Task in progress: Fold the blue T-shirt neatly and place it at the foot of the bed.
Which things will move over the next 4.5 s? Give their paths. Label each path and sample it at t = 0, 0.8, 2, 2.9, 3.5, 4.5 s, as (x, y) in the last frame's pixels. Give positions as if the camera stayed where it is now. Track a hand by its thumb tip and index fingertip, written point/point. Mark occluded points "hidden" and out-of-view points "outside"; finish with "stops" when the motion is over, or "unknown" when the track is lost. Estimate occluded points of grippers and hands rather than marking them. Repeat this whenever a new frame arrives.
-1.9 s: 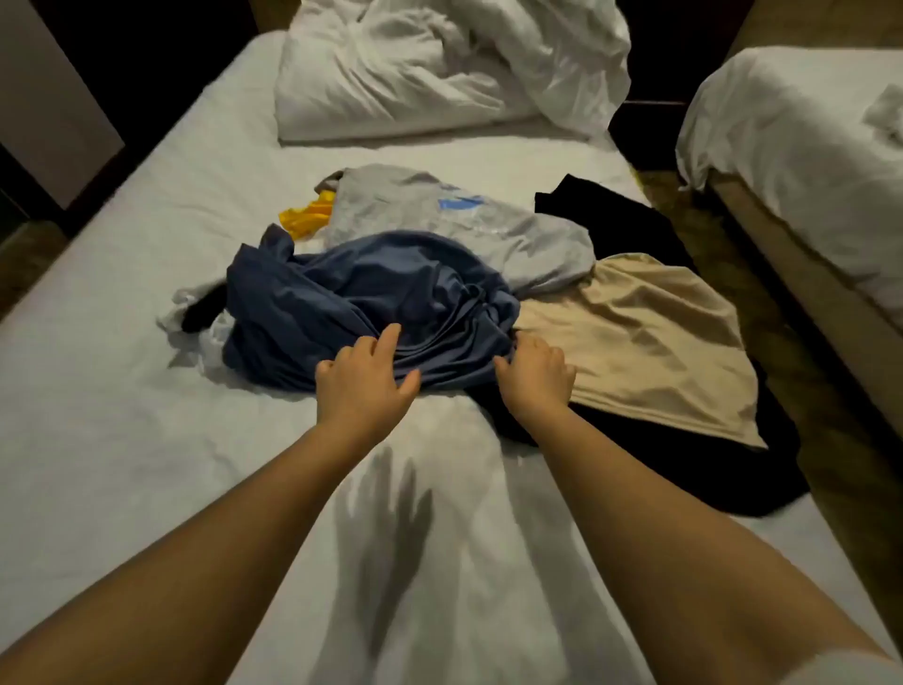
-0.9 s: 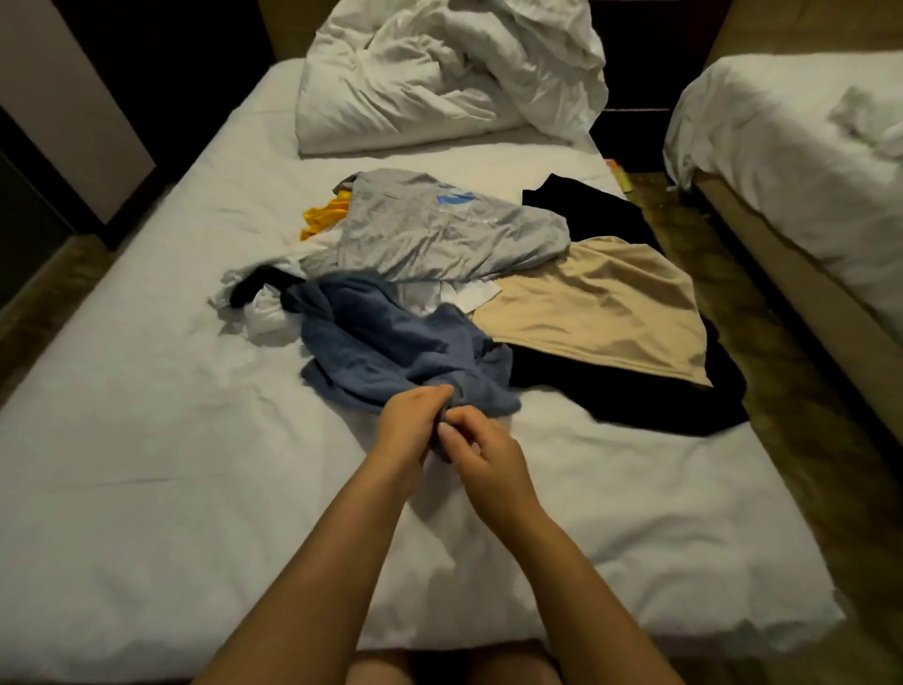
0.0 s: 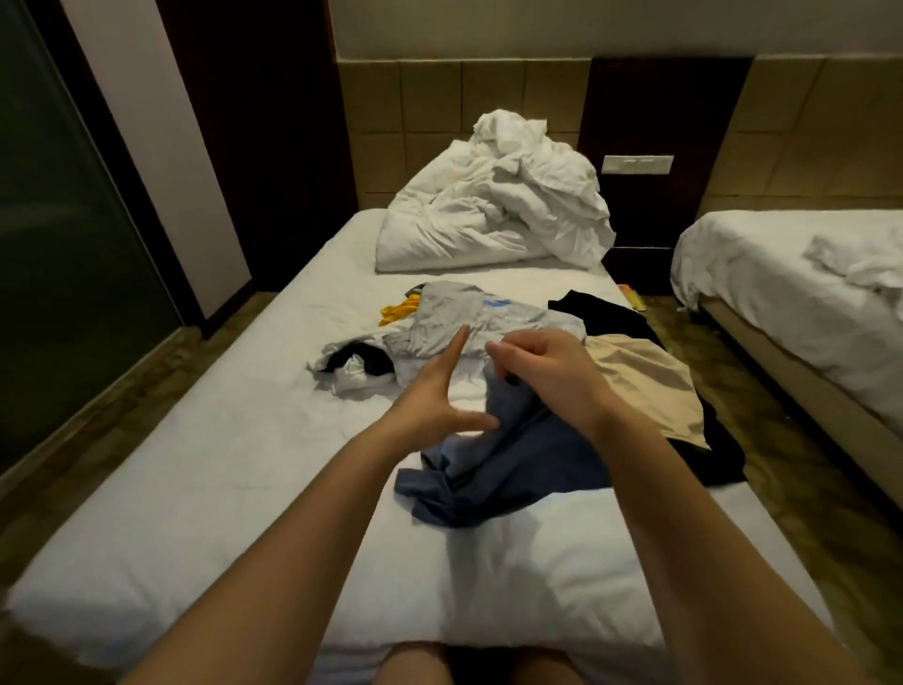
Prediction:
blue T-shirt: (508, 459) (509, 459) (534, 443) (531, 476) (545, 441) (610, 280)
left hand: (498, 417)/(467, 319) (538, 288)/(547, 288) (488, 238)/(513, 264) (566, 239)/(585, 236) (584, 148)/(616, 133) outside/(421, 6)
right hand: (483, 344)/(501, 379) (529, 320)/(534, 258) (599, 234)/(590, 237) (570, 223)/(566, 232) (526, 401)/(534, 388) outside

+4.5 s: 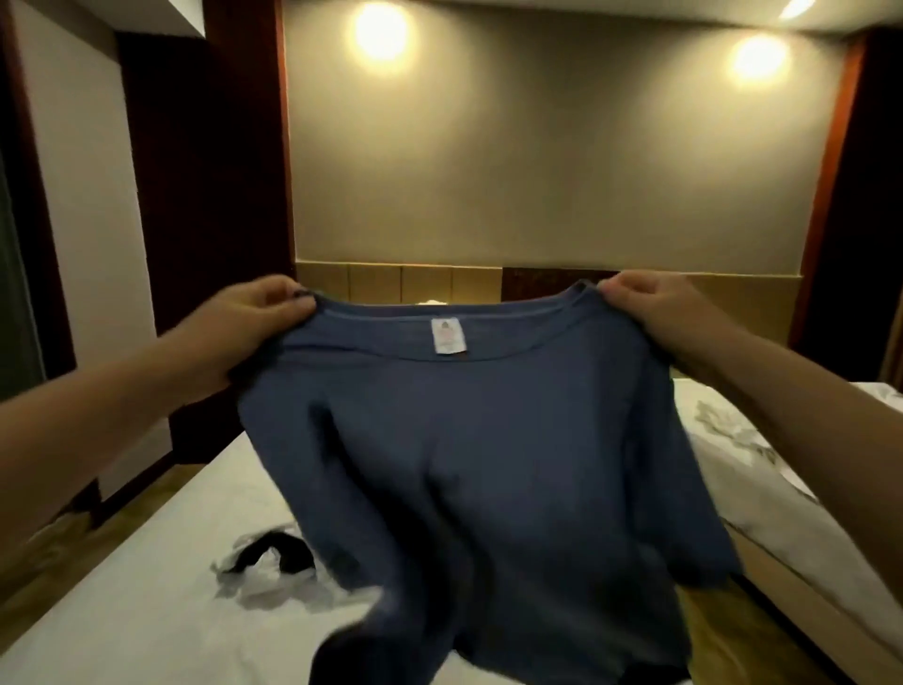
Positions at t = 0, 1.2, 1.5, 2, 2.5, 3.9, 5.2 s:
blue T-shirt: (487, 487) (447, 537) (446, 633) outside outside (408, 629) (419, 636)
left hand: (320, 296)/(323, 309) (337, 352)/(338, 365) (423, 469)/(438, 476) (389, 495)/(409, 514) (379, 505)/(378, 511) (406, 414)/(425, 434) (416, 463)/(426, 467)
right hand: (594, 275)/(585, 297) (545, 350)/(541, 329) (445, 463)/(441, 442) (400, 507)/(402, 494) (382, 548)/(364, 522) (449, 424)/(448, 424) (479, 498)/(485, 444)

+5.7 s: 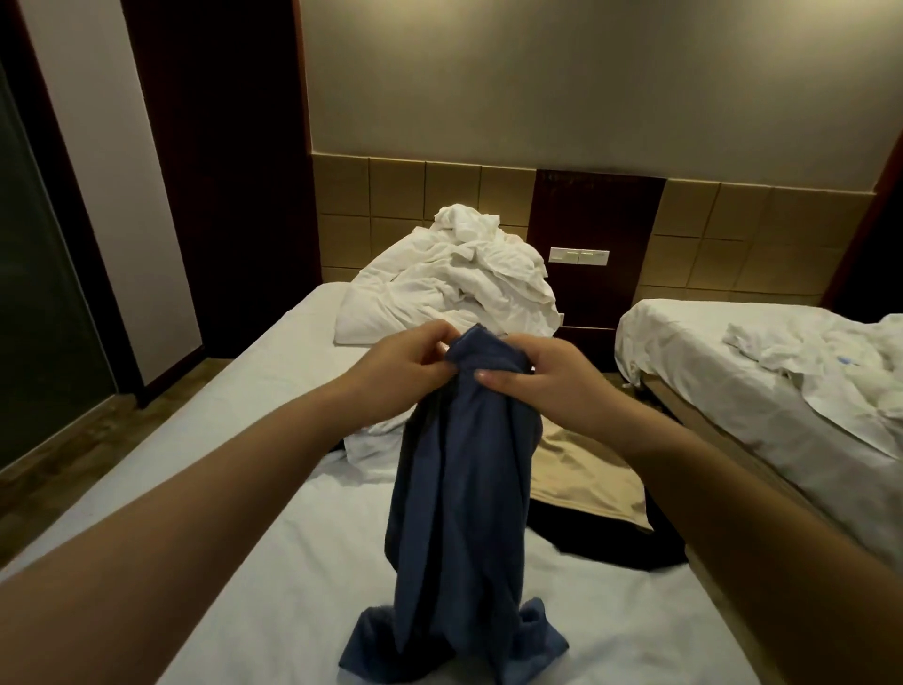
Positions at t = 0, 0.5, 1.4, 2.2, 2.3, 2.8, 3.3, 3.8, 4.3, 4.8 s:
blue T-shirt: (461, 508) (475, 491) (492, 512) (511, 254) (496, 281) (512, 425) (530, 412) (507, 456) (532, 494) (531, 421)
left hand: (454, 363)/(470, 353) (476, 404)/(471, 394) (388, 358)/(396, 360) (406, 132)/(395, 131) (417, 127)/(396, 136) (410, 285)/(409, 287) (419, 274)/(415, 285) (413, 286)/(404, 294) (409, 343)/(411, 325) (376, 318)/(388, 304)
right hand: (471, 370)/(477, 365) (485, 323)/(478, 307) (545, 404)/(546, 393) (596, 103)/(592, 102) (621, 97)/(605, 92) (623, 247)/(606, 240) (631, 274)/(611, 271) (586, 330)/(600, 306) (639, 277)/(635, 278) (604, 296)/(613, 285)

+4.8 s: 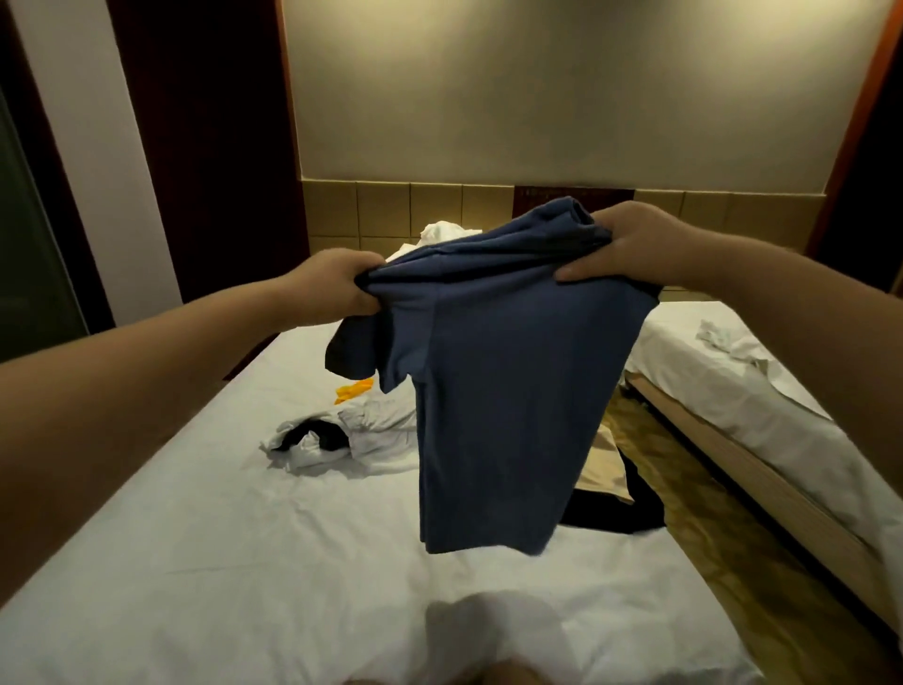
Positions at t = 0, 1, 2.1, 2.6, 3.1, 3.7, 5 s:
blue T-shirt: (505, 374) (488, 295) (461, 653) outside outside outside (461, 682)
left hand: (382, 304)/(391, 293) (415, 223)/(417, 224) outside outside outside outside outside
right hand: (551, 274)/(559, 267) (519, 193)/(524, 194) outside outside outside outside outside

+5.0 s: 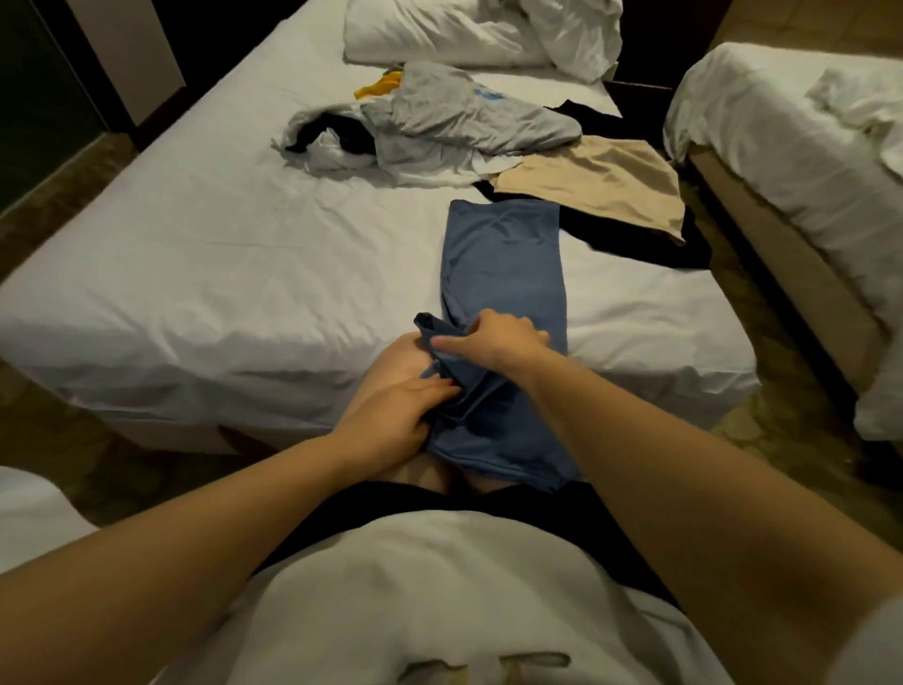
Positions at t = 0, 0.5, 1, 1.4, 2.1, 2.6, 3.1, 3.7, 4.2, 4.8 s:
blue T-shirt: (504, 332) (501, 331) (506, 332) (507, 348) (508, 321) (517, 271) (505, 252) (502, 274) (505, 255) (506, 262)
left hand: (438, 401)/(468, 385) (427, 423)/(445, 408) (439, 424)/(452, 404) (459, 478)/(468, 391) (452, 392)/(455, 384) (467, 288)/(473, 281) (467, 202)/(483, 200) (475, 208)/(479, 213) (465, 276)/(443, 253) (455, 308)/(449, 306)
right hand: (430, 337)/(474, 342) (506, 346)/(518, 340) (462, 372)/(469, 334) (492, 496)/(487, 408) (591, 390)/(583, 386) (597, 279)/(588, 267) (539, 207)/(538, 195) (533, 210)/(545, 207) (546, 288)/(569, 280) (552, 334)/(565, 322)

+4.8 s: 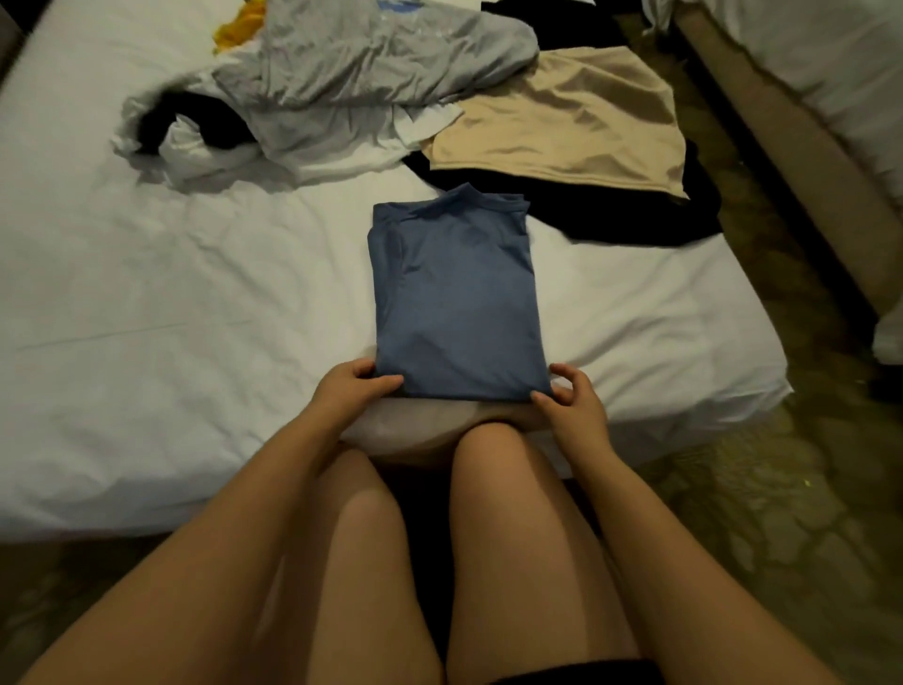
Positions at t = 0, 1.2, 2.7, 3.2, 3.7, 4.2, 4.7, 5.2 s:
blue T-shirt: (459, 299) (448, 330) (456, 318) (455, 320) (453, 325) (455, 323) (525, 312) (676, 302)
left hand: (401, 378)/(395, 366) (374, 364)/(373, 379) (362, 313)/(361, 337) (382, 265)/(376, 284) (457, 298)/(451, 278) (399, 290)/(367, 257) (478, 293)/(453, 260) (650, 308)/(608, 249)
right hand: (531, 391)/(547, 364) (543, 366)/(534, 372) (541, 299)/(543, 313) (521, 276)/(544, 273) (453, 303)/(452, 270) (501, 297)/(557, 267) (585, 289)/(602, 246) (736, 283)/(764, 249)

